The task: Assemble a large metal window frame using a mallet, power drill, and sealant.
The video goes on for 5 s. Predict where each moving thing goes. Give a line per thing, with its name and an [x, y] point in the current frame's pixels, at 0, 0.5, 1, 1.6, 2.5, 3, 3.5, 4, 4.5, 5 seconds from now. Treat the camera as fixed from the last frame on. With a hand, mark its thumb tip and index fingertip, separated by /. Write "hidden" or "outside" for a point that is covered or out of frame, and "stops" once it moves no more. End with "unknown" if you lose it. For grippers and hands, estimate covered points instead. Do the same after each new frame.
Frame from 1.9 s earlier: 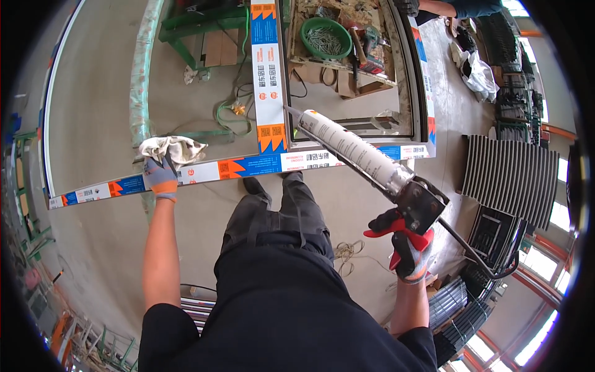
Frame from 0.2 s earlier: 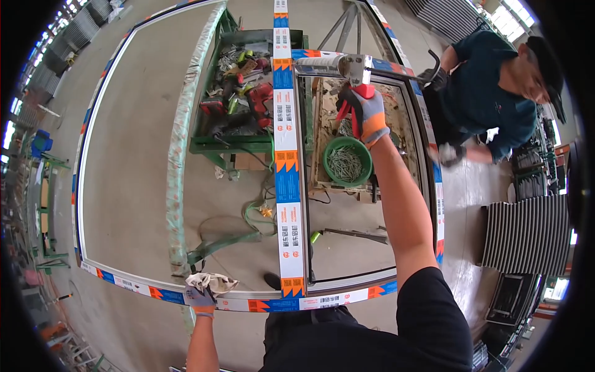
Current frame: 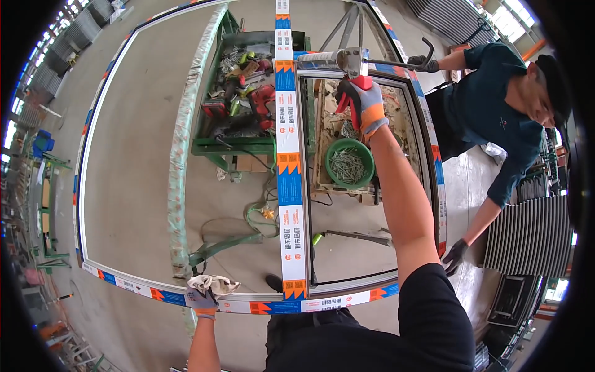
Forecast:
caulking gun with red handle: [342, 61] [399, 143] [334, 209] [305, 171] hidden hidden [308, 191] stops
off-white cloth rag: [213, 285] [211, 284] [208, 283] [210, 287] [221, 290] [403, 284] [342, 277] [342, 271] [375, 264] [396, 267]
left hand: [205, 286]/[200, 280] [203, 285]/[194, 279] [201, 281]/[193, 277] [198, 287]/[194, 283] [210, 292]/[216, 281] [236, 307]/[230, 295] [221, 289]/[221, 281] [217, 289]/[218, 281] stops
right hand: [342, 82]/[343, 84] [392, 182]/[393, 173] [333, 219]/[337, 223] [299, 179]/[300, 179] [279, 329]/[283, 302] [403, 290]/[408, 279] [339, 285]/[345, 277] [349, 270]/[355, 266] [370, 264]/[376, 261] [384, 269]/[388, 264]

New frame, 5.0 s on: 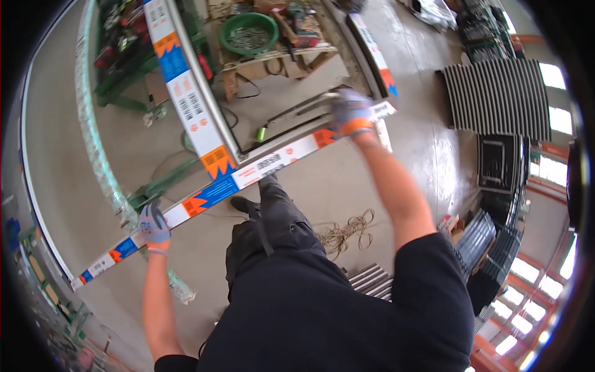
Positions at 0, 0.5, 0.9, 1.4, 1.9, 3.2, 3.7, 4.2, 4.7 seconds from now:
off-white cloth rag: [340, 106] [261, 159] [241, 152] [263, 160] [255, 156] [233, 138] [234, 151] [216, 93] [194, 60]
right hand: [326, 113]/[329, 106] [252, 181]/[252, 160] [247, 154]/[245, 139] [259, 179]/[255, 166] [245, 170]/[242, 156] [215, 130]/[221, 116] [228, 145]/[234, 131] [208, 95]/[220, 77] [193, 47]/[208, 42]

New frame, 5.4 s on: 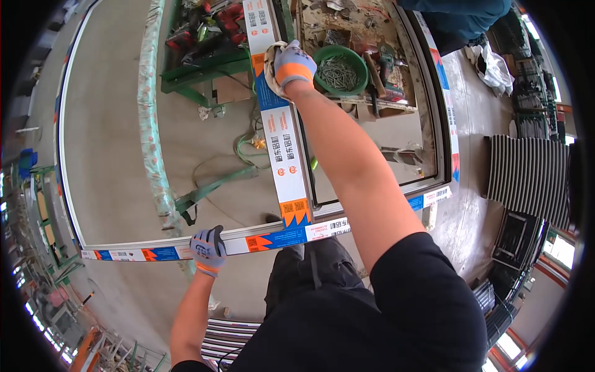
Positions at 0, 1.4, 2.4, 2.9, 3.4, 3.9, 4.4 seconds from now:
off-white cloth rag: [277, 65] [258, 41] [319, 213] [308, 209] [351, 201] [434, 178] [449, 166]
left hand: [220, 240]/[220, 227] [223, 248]/[223, 237] [217, 234]/[215, 223] [210, 228]/[208, 217] [206, 226]/[203, 217] [192, 227]/[188, 219] [193, 231]/[192, 224]
right hand: [281, 51]/[292, 52] [256, 38]/[263, 27] [303, 232]/[305, 217] [273, 217]/[273, 205] [317, 200]/[321, 190] [411, 178]/[419, 172] [439, 165]/[445, 162]

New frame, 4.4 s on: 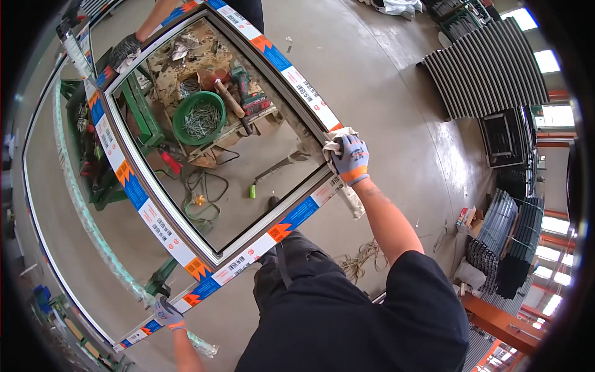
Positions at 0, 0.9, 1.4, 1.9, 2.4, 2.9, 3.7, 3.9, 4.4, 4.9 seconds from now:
off-white cloth rag: [337, 146] [250, 139] [215, 96] [274, 47] [251, 76] stops
dark gray corded power drill: [101, 172] [101, 172] [101, 172] [101, 172] [101, 172] [101, 172] [100, 170] [95, 176] [63, 230] hidden
left hand: [165, 302]/[163, 298] [162, 302]/[158, 301] [164, 298]/[162, 296] [170, 282]/[169, 278] [170, 296]/[166, 295] [139, 238]/[144, 236] [96, 176]/[99, 179] [91, 179]/[95, 178] [78, 255]/[81, 252] [104, 353]/[101, 351]
right hand: [331, 149]/[337, 140] [245, 148]/[244, 133] [216, 95]/[214, 78] [276, 57]/[267, 56] [220, 165]/[217, 154] [257, 229]/[255, 220] [251, 233]/[248, 223] [252, 234]/[250, 225] [250, 230]/[249, 223] [244, 238]/[245, 217]

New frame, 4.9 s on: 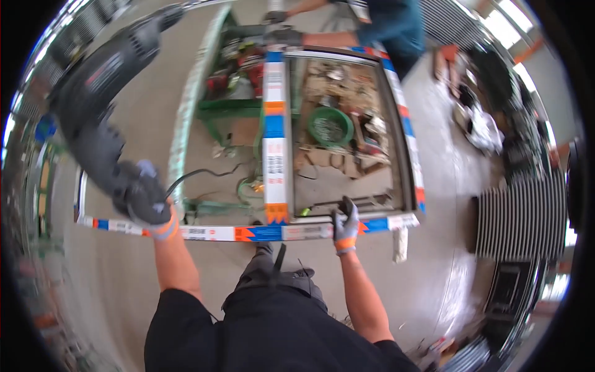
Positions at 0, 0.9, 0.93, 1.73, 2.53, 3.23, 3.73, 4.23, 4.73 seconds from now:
dark gray corded power drill: [98, 84] [455, 297] [457, 293] [477, 233] [442, 210] [415, 225] [410, 226] [411, 229] [417, 233]
left hand: [131, 183]/[126, 180] [424, 306]/[432, 301] [428, 303]/[435, 299] [464, 265]/[467, 254] [409, 160]/[410, 152] [406, 161]/[405, 158] [407, 164]/[406, 159] stops
right hand: [333, 213]/[345, 199] [470, 317]/[464, 292] [472, 313]/[466, 290] [499, 246]/[487, 230] [459, 213]/[445, 203] [454, 192]/[436, 187] [449, 187]/[432, 181] [450, 187]/[432, 183] [453, 181]/[433, 183]

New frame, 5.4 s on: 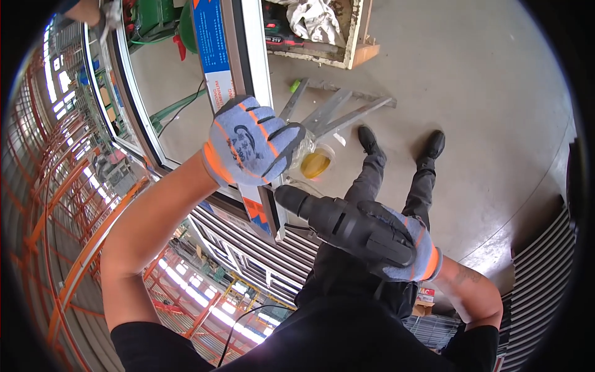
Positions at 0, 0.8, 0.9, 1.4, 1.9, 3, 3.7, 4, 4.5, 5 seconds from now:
dark gray corded power drill: [351, 229] [352, 223] [351, 223] [352, 226] [352, 226] [346, 224] [345, 225] [346, 222] [338, 223] [340, 219]
left hand: [277, 153]/[289, 131] [269, 157]/[279, 136] [269, 158]/[278, 136] [272, 157]/[279, 139] [273, 158]/[280, 141] [271, 161]/[278, 146] [273, 161]/[276, 149] [271, 161]/[276, 149] [276, 157]/[279, 147] [276, 156]/[280, 147]
right hand: [372, 271]/[364, 208] [377, 268]/[368, 209] [378, 267]/[369, 208] [376, 271]/[367, 214] [379, 270]/[368, 209] [375, 262]/[361, 212] [373, 261]/[365, 231] [373, 260]/[364, 227] [367, 262]/[353, 224] [370, 254]/[359, 221]

